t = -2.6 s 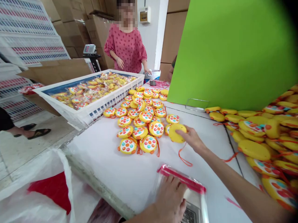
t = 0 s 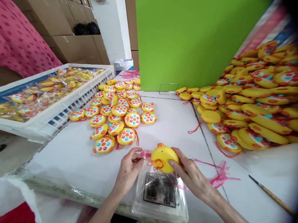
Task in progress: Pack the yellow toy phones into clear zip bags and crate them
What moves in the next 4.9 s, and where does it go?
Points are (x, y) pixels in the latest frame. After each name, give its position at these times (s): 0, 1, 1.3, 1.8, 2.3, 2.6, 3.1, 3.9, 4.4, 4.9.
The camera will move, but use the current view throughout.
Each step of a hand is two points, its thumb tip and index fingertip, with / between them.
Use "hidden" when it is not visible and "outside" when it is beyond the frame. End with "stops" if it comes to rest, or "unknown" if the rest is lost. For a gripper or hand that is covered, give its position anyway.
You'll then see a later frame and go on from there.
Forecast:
yellow toy phone: (165, 159) (163, 165) (163, 176) (165, 190) (165, 189) (165, 188) (166, 188) (166, 184) (69, 107) hidden
clear zip bag: (160, 186) (160, 185) (159, 184) (159, 188) (161, 187) (159, 185) (162, 187) (160, 178) (53, 110) hidden
pink peel-off strip: hidden hidden hidden (151, 155) (160, 157) (224, 166) hidden hidden hidden hidden
left hand: (145, 159)/(144, 152) (149, 154)/(148, 159) (148, 154)/(148, 158) (152, 158)/(156, 158) (151, 162)/(155, 163) (149, 159)/(150, 162) (150, 160)/(151, 162) (145, 168)/(146, 172) (43, 127)/(36, 123) (163, 184)/(162, 174)
right hand: (172, 162)/(169, 151) (168, 157)/(160, 151) (162, 164)/(157, 161) (153, 159)/(151, 158) (162, 154)/(160, 157) (227, 162)/(227, 164) (187, 162)/(183, 163) (179, 169)/(182, 176) (177, 163)/(177, 167) (151, 127)/(146, 115)

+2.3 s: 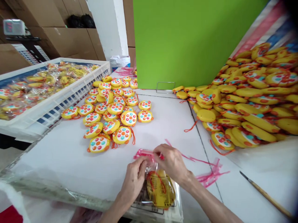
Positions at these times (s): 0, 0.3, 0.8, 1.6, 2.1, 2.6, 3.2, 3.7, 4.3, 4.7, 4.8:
yellow toy phone: (160, 188) (160, 186) (162, 187) (161, 183) (59, 104) hidden hidden hidden hidden hidden hidden
yellow toy phone: (145, 116) (145, 116) (145, 116) (145, 116) (145, 116) (143, 117) (153, 139) (174, 173) (158, 157) (162, 158) (162, 156)
clear zip bag: (156, 186) (155, 185) (156, 186) (157, 176) (40, 106) hidden hidden hidden hidden hidden hidden
clear zip bag: hidden hidden hidden hidden (154, 179) (154, 179) (154, 179) (154, 179) (157, 190) (158, 188) (157, 187)
pink peel-off strip: (156, 156) (217, 163) hidden hidden hidden hidden hidden hidden hidden hidden hidden
left hand: (147, 161)/(151, 162) (144, 157)/(146, 161) (146, 159)/(147, 161) (140, 167)/(141, 171) (26, 126)/(18, 121) (159, 183)/(158, 173) (155, 174)/(158, 176) (151, 175)/(154, 161) (154, 174)/(158, 176) (145, 165)/(146, 167) (134, 159)/(135, 161)
right hand: (158, 152)/(156, 156) (220, 160)/(220, 162) (183, 161)/(178, 161) (175, 167)/(177, 174) (173, 161)/(172, 166) (147, 125)/(142, 113) (160, 143)/(153, 133) (181, 182)/(176, 164) (165, 163)/(163, 148) (168, 158)/(164, 147) (169, 158)/(165, 145)

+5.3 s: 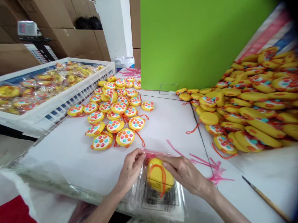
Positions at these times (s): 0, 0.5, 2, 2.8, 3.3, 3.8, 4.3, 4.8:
yellow toy phone: (160, 175) (159, 198) (154, 189) (159, 189) (155, 197) hidden hidden hidden
clear zip bag: (158, 186) (157, 192) (155, 187) (156, 186) (155, 193) hidden hidden hidden
pink peel-off strip: hidden (153, 162) (217, 163) hidden hidden hidden hidden hidden
left hand: (146, 153)/(146, 160) (146, 155)/(146, 160) (143, 161)/(144, 167) (142, 163)/(142, 162) (139, 174)/(134, 176) (77, 139)/(74, 129) (157, 180)/(160, 174) (160, 181)/(165, 174)
right hand: (164, 164)/(154, 160) (153, 170)/(154, 175) (222, 164)/(225, 168) (172, 168)/(173, 169) (178, 173)/(174, 179) unknown

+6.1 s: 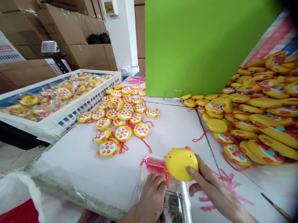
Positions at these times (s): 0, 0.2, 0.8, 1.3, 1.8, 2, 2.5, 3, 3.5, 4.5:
yellow toy phone: (182, 164) (168, 167) (169, 171) (168, 195) (166, 201) (167, 200) (164, 194) (163, 193) (164, 192) (27, 83)
clear zip bag: (165, 195) (164, 194) (167, 203) (165, 197) (165, 201) (166, 201) (163, 197) (163, 197) (164, 196) (18, 78)
pink peel-off strip: hidden hidden hidden (159, 163) (151, 162) (151, 162) (226, 163) hidden hidden hidden
left hand: (166, 187)/(170, 189) (165, 188)/(168, 193) (150, 168)/(151, 172) (152, 165)/(155, 168) (154, 170)/(158, 174) (153, 172)/(157, 176) (148, 167)/(151, 171) (148, 169)/(150, 172) (144, 169)/(145, 170) (52, 123)/(44, 113)
right hand: (188, 167)/(185, 154) (175, 168)/(172, 156) (176, 171)/(169, 157) (173, 166)/(169, 169) (155, 171)/(151, 173) (157, 166)/(156, 169) (230, 167)/(227, 162) (170, 166)/(170, 168) (175, 169)/(176, 174) (148, 141)/(145, 131)

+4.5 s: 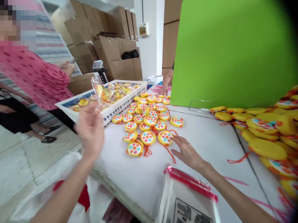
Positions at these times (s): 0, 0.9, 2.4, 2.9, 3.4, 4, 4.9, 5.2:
yellow toy phone: (166, 138) (194, 156) (214, 187) (202, 181) (204, 180) (212, 199) (201, 200) (203, 199)
clear zip bag: (189, 201) (189, 201) (189, 201) (197, 205) (197, 209) (210, 210) (198, 202) (199, 199)
pink peel-off strip: hidden hidden hidden hidden hidden (195, 171) (212, 174) (217, 175)
left hand: (111, 121)/(108, 113) (195, 207)/(199, 200) (190, 189)/(194, 192) (178, 176)/(180, 179) (185, 171)/(185, 176) (191, 173)/(191, 180) (188, 172)/(193, 176) (184, 169)/(186, 173)
right hand: (173, 149)/(170, 139) (196, 164)/(196, 153) (227, 191)/(212, 180) (214, 189)/(206, 172) (217, 183)/(206, 170) (216, 182)/(212, 193) (190, 170)/(187, 173) (234, 178)/(229, 178)

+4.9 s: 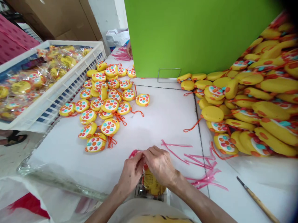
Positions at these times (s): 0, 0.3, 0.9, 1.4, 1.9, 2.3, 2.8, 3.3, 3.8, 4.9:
yellow toy phone: (154, 180) (155, 179) (153, 178) (152, 179) (147, 179) (103, 149) hidden hidden hidden hidden
yellow toy phone: (142, 100) (142, 100) (142, 100) (142, 100) (142, 100) (142, 100) (142, 102) (143, 133) (143, 145) (160, 153)
clear zip bag: (151, 181) (152, 179) (152, 178) (151, 179) (146, 180) (100, 147) hidden hidden hidden hidden
left hand: (145, 159)/(150, 160) (142, 158)/(144, 159) (140, 158)/(140, 160) (137, 157)/(136, 158) (129, 165)/(126, 166) (76, 139)/(75, 138) (127, 150)/(130, 145) (139, 130)/(142, 127) (143, 138)/(145, 136) (152, 170)/(155, 168)
right hand: (147, 156)/(145, 159) (182, 151)/(179, 150) (173, 166)/(172, 168) (166, 159)/(166, 161) (165, 162)/(158, 168) (147, 130)/(141, 130) (143, 109)/(140, 100) (156, 138)/(143, 130) (153, 148)/(143, 143) (165, 154)/(165, 146)

